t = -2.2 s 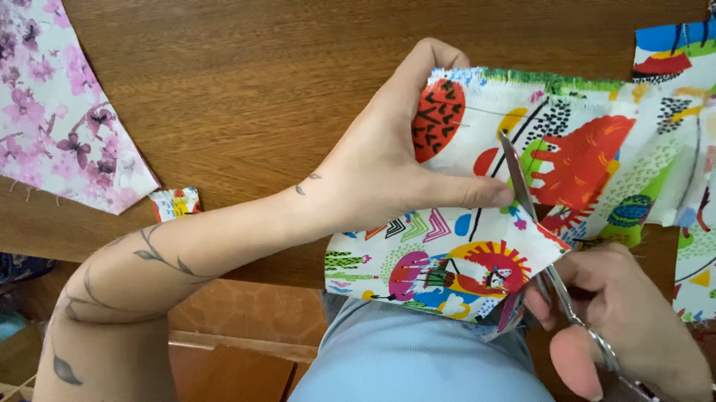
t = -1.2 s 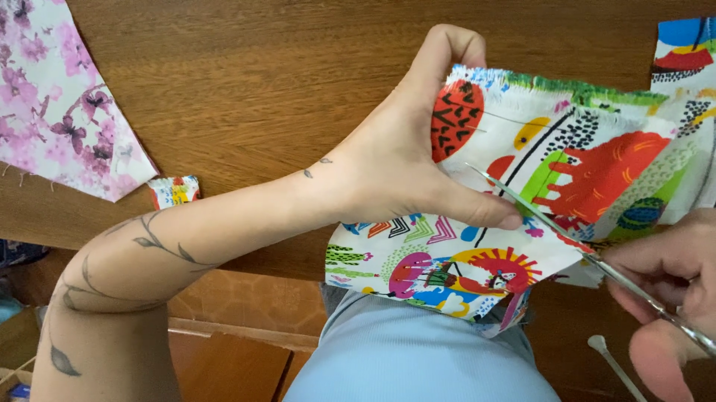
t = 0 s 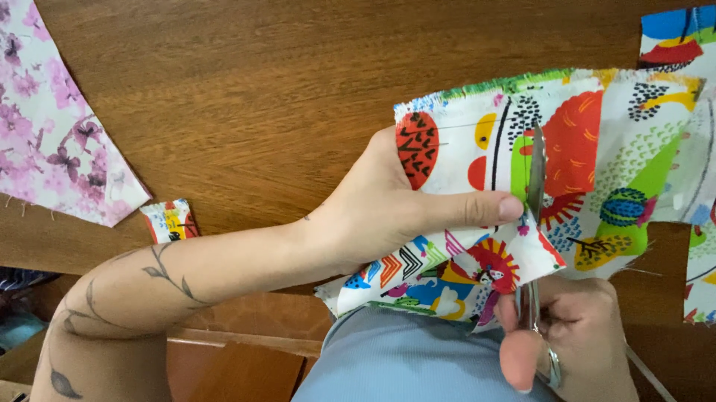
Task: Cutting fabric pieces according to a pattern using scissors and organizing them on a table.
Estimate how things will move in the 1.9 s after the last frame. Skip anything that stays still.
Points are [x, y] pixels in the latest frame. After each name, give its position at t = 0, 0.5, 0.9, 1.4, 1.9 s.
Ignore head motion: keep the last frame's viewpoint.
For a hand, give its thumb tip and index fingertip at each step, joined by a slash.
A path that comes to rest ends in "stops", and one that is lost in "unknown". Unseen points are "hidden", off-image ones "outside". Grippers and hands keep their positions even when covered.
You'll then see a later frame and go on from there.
metal scissors: [533, 240] [524, 234] [523, 230] [523, 227] [532, 221]
left hand: [516, 216]/[521, 178] [514, 212]/[515, 184] [517, 210]/[513, 189] [522, 201]/[515, 183] [513, 160]/[482, 189]
right hand: [517, 368]/[517, 339] [496, 356]/[510, 335] [488, 343]/[511, 334] [485, 334]/[523, 332] [500, 362]/[509, 324]

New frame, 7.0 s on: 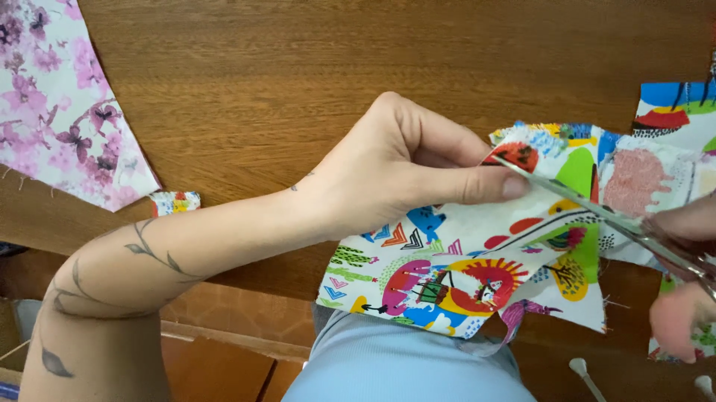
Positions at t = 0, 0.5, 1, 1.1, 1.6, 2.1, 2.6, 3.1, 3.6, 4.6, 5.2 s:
metal scissors: hidden hidden [612, 215] [603, 214] [586, 204] [695, 104] outside outside outside outside outside
colorful llama and cactus fabric panel: [447, 257] [450, 258] [447, 257] [447, 257] [446, 257] [416, 241] [385, 171] [400, 244] stops
red fabric offcut with thin tail: [548, 142] [537, 151] [523, 148] [522, 151] [526, 120] [526, 120] [526, 120] [526, 120] [526, 120] [709, 142] [700, 371]
small square colorful fabric scrap: [176, 203] [176, 203] [176, 203] [176, 203] [176, 203] [176, 203] [176, 203] [176, 203] [176, 203] [225, 221] [589, 206]
left hand: [518, 187]/[516, 205] [516, 199]/[523, 202] [514, 194]/[526, 196] [516, 202]/[531, 196] [517, 197]/[516, 208] [481, 171]/[483, 172] outside [239, 305]/[84, 102] [186, 316]/[161, 247] [217, 371]/[192, 361] outside

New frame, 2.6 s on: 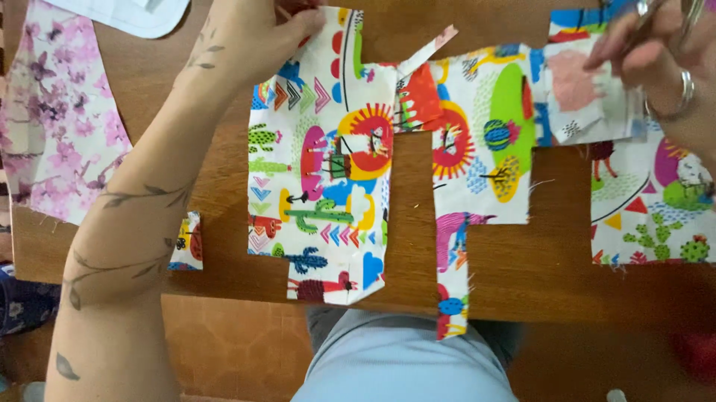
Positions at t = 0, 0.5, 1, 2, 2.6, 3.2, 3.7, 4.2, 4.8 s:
metal scissors: [666, 28] [711, 131] [446, 15] [482, 7] [539, 88] [587, 260] [530, 255] [519, 253] [692, 225]
red fabric offcut with thin tail: [417, 92] [417, 92] [417, 92] [470, 83] [476, 158] hidden hidden hidden hidden
small square colorful fabric scrap: [188, 240] [188, 240] [188, 240] [229, 245] [423, 125] hidden hidden hidden hidden
narrow colorful fabric strip: [452, 285] [452, 285] [452, 285] [452, 285] [452, 285] [439, 282] [438, 286] [442, 292] [457, 306]
left hand: [310, 17]/[312, 19] [227, 172]/[168, 85] [200, 241]/[188, 186] [222, 307]/[204, 279] [452, 190]/[446, 183] [463, 358]/[443, 268] [420, 301]/[444, 282] [437, 300]/[446, 286] [495, 337]/[513, 316]
right hand: [632, 56]/[610, 56] [613, 195]/[624, 182] [419, 81]/[490, 56] [450, 72]/[481, 45] [469, 130]/[530, 126] [625, 333]/[650, 281] [572, 331]/[607, 266] [560, 319]/[605, 269] outside/[685, 313]

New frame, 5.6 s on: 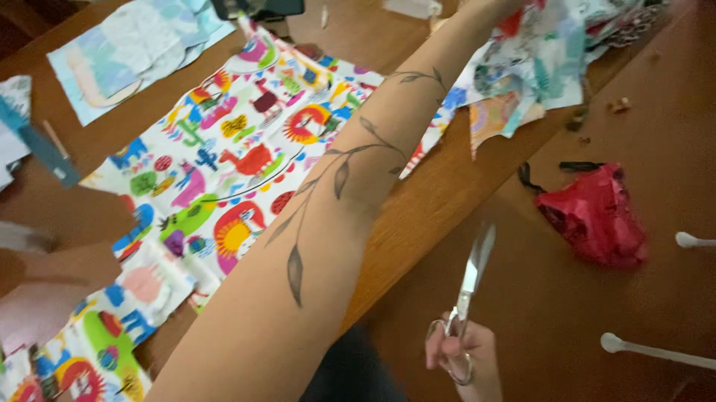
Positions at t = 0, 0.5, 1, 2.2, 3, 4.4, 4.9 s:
metal scissors: [465, 296] [473, 291] [453, 300] [138, 312] outside outside outside
colorful llama and cactus fabric panel: [20, 377] [20, 377] [20, 377] [20, 377] outside outside outside
narrow colorful fabric strip: [430, 138] [557, 23] [497, 63] hidden hidden hidden hidden
right hand: [447, 345]/[434, 353] [457, 330]/[441, 347] [435, 351]/[428, 361] [164, 388]/[163, 375] outside/[27, 400] outside outside

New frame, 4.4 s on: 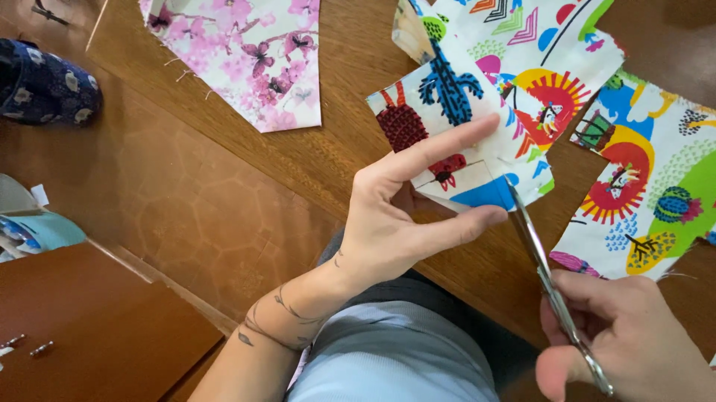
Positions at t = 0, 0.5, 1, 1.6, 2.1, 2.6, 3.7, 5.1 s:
metal scissors: [546, 279] [537, 273] [536, 273] [532, 273] [531, 281] [536, 283] [537, 285] [559, 327]
colorful llama and cactus fabric panel: [492, 95] [496, 99] [491, 99] [495, 92] [500, 108] [510, 123] [519, 125] [609, 168]
small blue and white fabric scrap: [479, 192] [484, 193] [479, 191] [480, 188] [484, 215] [510, 237] [508, 247] [519, 285]
left hand: [500, 219]/[487, 124] [504, 221]/[492, 128] [502, 220]/[488, 127] [502, 220]/[487, 128] [479, 209]/[473, 138] [507, 236]/[503, 148] [513, 246]/[530, 159] [542, 303]/[653, 238]
right hand: [546, 382]/[564, 340] [529, 372]/[563, 335] [522, 358]/[563, 336] [508, 349]/[565, 340] [531, 378]/[567, 341] [550, 363]/[553, 330] [581, 361]/[568, 352] outside/[618, 358]

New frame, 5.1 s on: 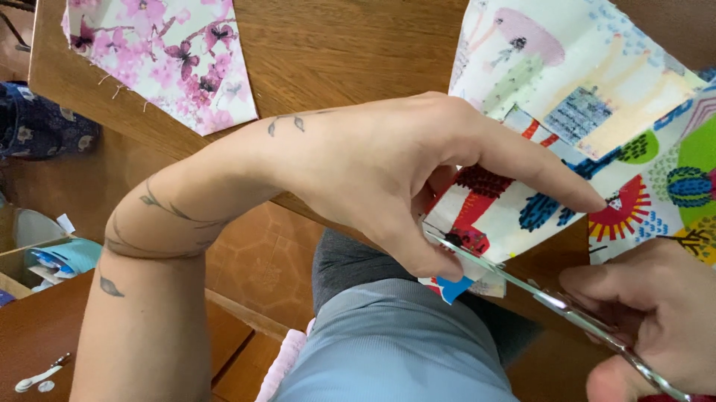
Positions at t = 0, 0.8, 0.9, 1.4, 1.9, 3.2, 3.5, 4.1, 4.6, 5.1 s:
metal scissors: [550, 301] [534, 293] [533, 293] [523, 295] [542, 295] [561, 258] outside outside hidden hidden
colorful llama and cactus fabric panel: [543, 128] [525, 121] [524, 121] [527, 123] [514, 112] [515, 118] [374, 20] stops
small blue and white fabric scrap: [453, 281] [436, 272] [433, 271] [429, 277] [426, 270] [431, 267] [262, 137] outside outside hidden
left hand: [481, 300]/[599, 209] [448, 268]/[569, 202] [446, 261]/[565, 202] [426, 267]/[571, 212] [446, 272]/[564, 176] [451, 261]/[557, 162] [287, 141]/[414, 76] outside outside [715, 300]/outside
right hand: [580, 386]/[619, 328] [547, 384]/[604, 320] [545, 380]/[601, 318] [534, 390]/[596, 323] [579, 388]/[613, 319] [582, 382]/[623, 329] [649, 240]/outside [676, 325]/outside outside unknown

